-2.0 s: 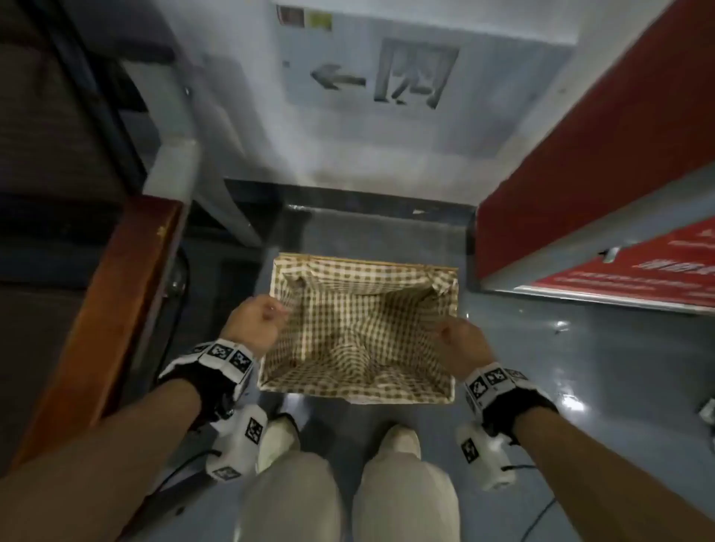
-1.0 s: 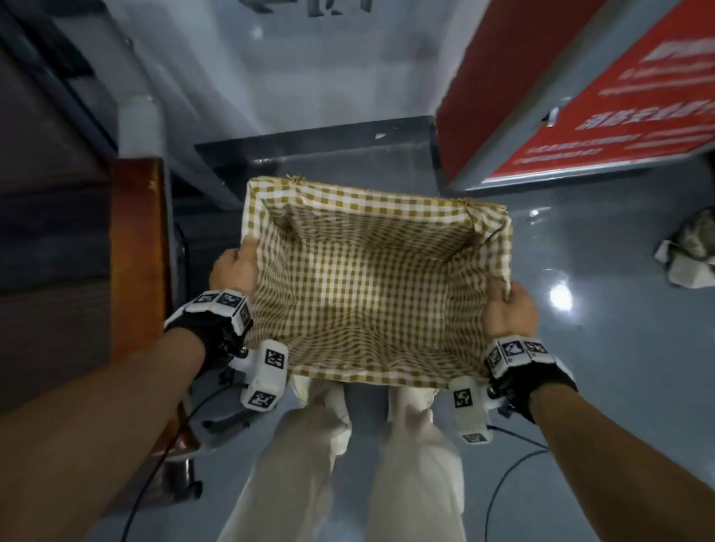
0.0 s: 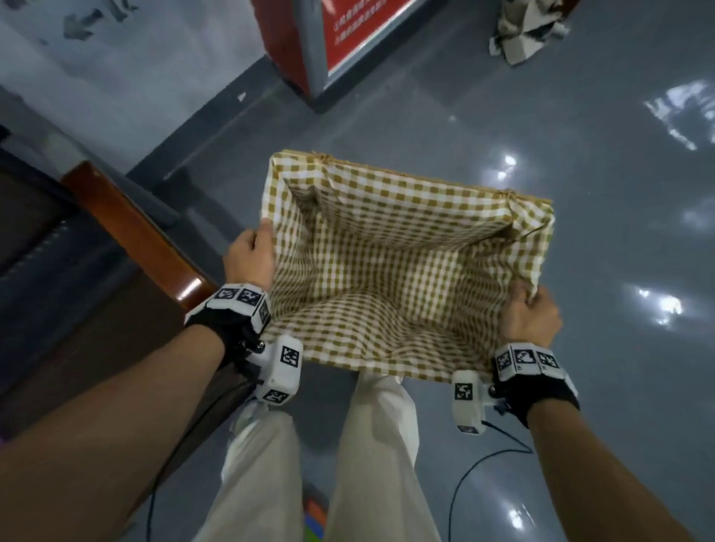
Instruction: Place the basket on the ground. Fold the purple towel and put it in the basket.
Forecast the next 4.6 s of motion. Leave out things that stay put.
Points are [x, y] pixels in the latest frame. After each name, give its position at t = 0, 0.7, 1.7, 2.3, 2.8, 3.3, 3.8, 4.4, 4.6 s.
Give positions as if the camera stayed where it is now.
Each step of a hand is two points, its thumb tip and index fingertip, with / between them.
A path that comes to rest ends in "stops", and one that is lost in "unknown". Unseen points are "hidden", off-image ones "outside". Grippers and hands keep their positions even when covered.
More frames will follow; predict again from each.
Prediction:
gingham-lined basket: [400, 270] [323, 493] [343, 457] [328, 463] outside hidden hidden hidden hidden
purple towel: hidden hidden hidden hidden outside outside outside outside [5, 446]
left hand: [262, 219]/[268, 252] [229, 366]/[236, 386] [309, 383]/[312, 384] [290, 395]/[298, 387] outside outside outside outside [6, 483]/outside
right hand: [525, 283]/[514, 296] outside [409, 500]/[399, 508] [382, 493]/[396, 485] [30, 528]/[44, 517] outside outside outside outside

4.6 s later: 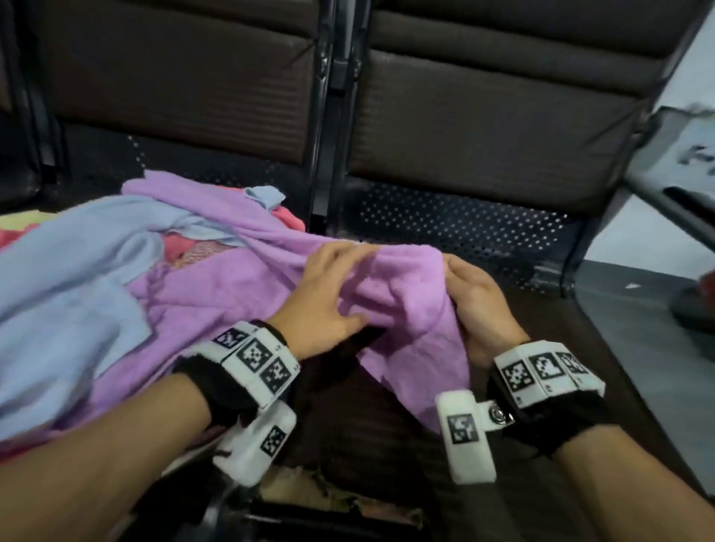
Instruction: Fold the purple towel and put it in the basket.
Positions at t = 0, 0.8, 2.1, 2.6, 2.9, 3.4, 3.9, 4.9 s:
purple towel: [374, 291] [438, 392] [410, 379] [386, 353] [379, 369] [418, 327] [391, 357] [386, 356]
left hand: [366, 317]/[376, 255] [438, 378]/[454, 308] [392, 334]/[375, 346] [385, 293]/[381, 301] [395, 335]/[384, 338] [350, 338]/[322, 348] [373, 250]/[358, 264] [382, 289]/[388, 283]
right hand: [428, 267]/[412, 266] [487, 372]/[476, 358] [453, 415]/[481, 424] [426, 345]/[440, 329] [390, 361]/[386, 349] [508, 265]/[501, 272] [424, 304]/[425, 277] [379, 308]/[393, 306]

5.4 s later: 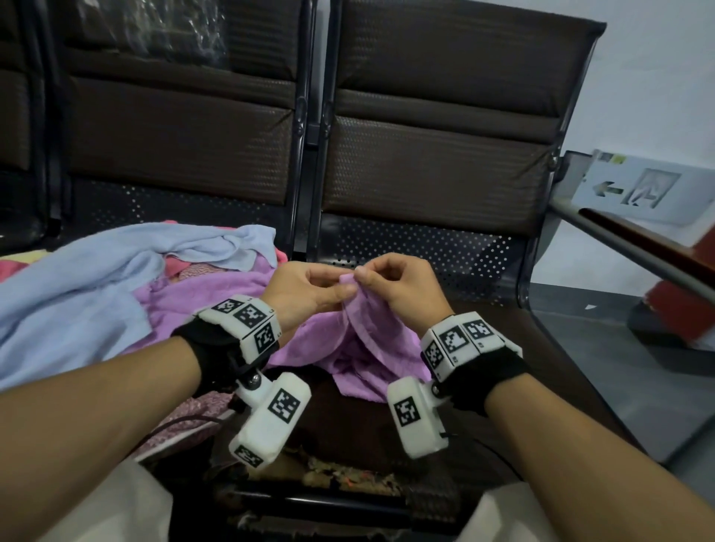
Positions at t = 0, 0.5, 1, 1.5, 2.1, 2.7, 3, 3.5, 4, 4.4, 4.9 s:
purple towel: [360, 341] [325, 328] [297, 348] [321, 355] [324, 338] [318, 342] [326, 340] [367, 318] [385, 295] [371, 339] [344, 351]
left hand: [354, 291]/[358, 274] [261, 247]/[283, 241] [208, 245]/[208, 249] [240, 264]/[264, 265] [217, 242]/[229, 235] [207, 259]/[217, 257] [210, 262]/[221, 259] [236, 204]/[249, 201] [247, 148]/[261, 144] [276, 228]/[296, 235] [307, 244]/[310, 242]
right hand: [353, 270]/[358, 275] [355, 323]/[388, 331] [403, 343]/[435, 348] [461, 306]/[451, 308] [434, 335]/[444, 341] [429, 313]/[425, 309] [436, 307]/[448, 312] [517, 218]/[511, 216] [565, 165]/[558, 190] [484, 270]/[479, 261] [398, 297]/[384, 278]

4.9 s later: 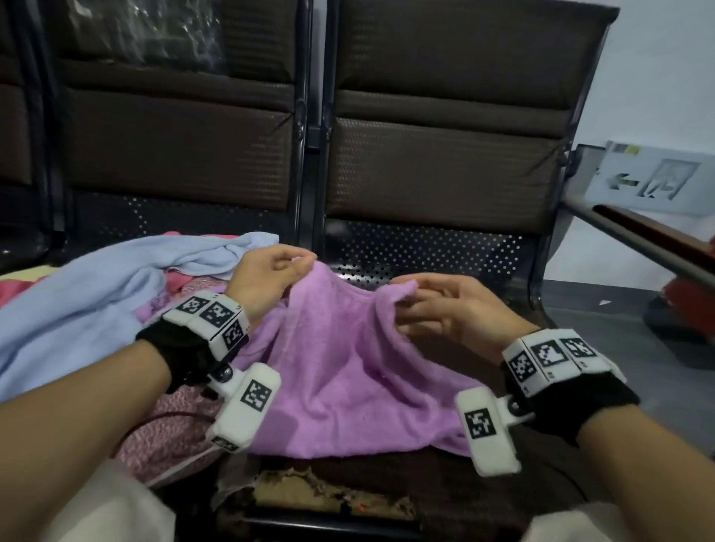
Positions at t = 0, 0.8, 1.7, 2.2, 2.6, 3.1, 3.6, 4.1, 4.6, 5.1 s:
purple towel: [352, 369] [355, 394] [331, 379] [341, 400] [358, 395] [384, 287] [379, 157] [381, 421] [368, 371] [366, 383]
left hand: [310, 256]/[313, 254] [347, 291]/[365, 298] [276, 255]/[295, 264] [317, 345]/[314, 321] [310, 320]/[289, 327] [285, 126]/[278, 142] [324, 34]/[338, 36] [336, 384]/[339, 375] [328, 307]/[333, 297] [350, 390]/[351, 376]
right hand: [407, 311]/[391, 291] [349, 309]/[362, 300] [365, 312]/[352, 276] [387, 331]/[389, 334] [429, 332]/[417, 329] [488, 93]/[456, 106] [482, 95]/[459, 77] [451, 400]/[440, 386] [414, 320]/[414, 311] [399, 434]/[399, 404]

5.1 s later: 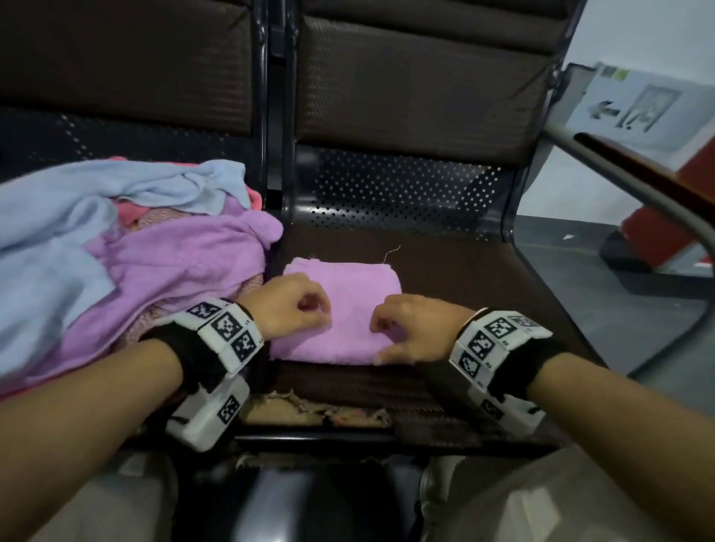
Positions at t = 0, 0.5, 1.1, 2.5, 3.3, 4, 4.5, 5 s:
purple towel: [344, 313] [347, 325] [323, 306] [582, 310] outside outside outside hidden
left hand: [329, 319]/[329, 306] [306, 327]/[311, 316] [290, 296]/[284, 291] [479, 281]/[454, 249] outside outside [684, 387]/[697, 400] [230, 222]/[250, 220]
right hand: [376, 357]/[376, 331] [394, 332]/[381, 320] [355, 281]/[349, 263] [560, 173]/[555, 141] outside outside [706, 453]/[688, 445] [368, 212]/[362, 220]

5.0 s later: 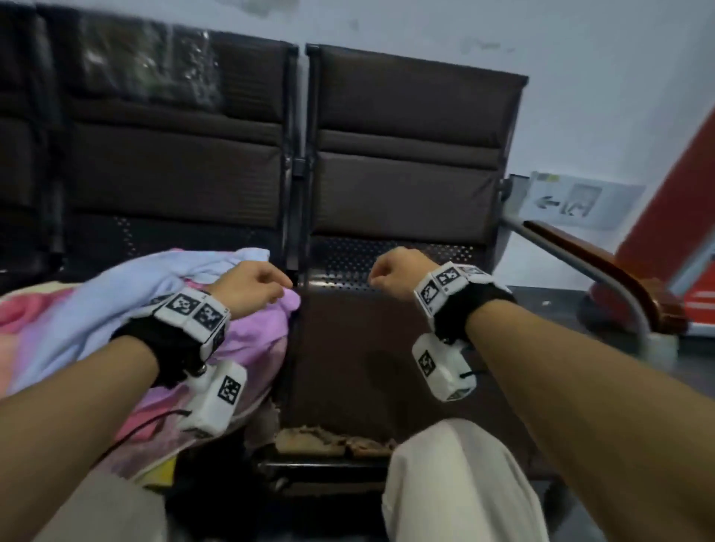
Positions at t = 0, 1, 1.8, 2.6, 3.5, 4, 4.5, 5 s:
purple towel: [259, 326] [295, 325] [374, 356] [361, 360] [366, 320] [357, 371] [358, 373] [373, 326]
left hand: [278, 290]/[291, 289] [266, 312]/[265, 313] [337, 298]/[343, 310] [322, 299]/[324, 316] [313, 244]/[330, 251] [331, 343]/[325, 358] [354, 356]/[336, 361] [357, 247]/[353, 268]
right hand: [373, 280]/[369, 287] [295, 297]/[298, 300] [404, 337]/[405, 323] [390, 346]/[398, 350] [397, 269]/[391, 276] [398, 367]/[412, 365] [382, 357]/[392, 349] [413, 280]/[405, 286]

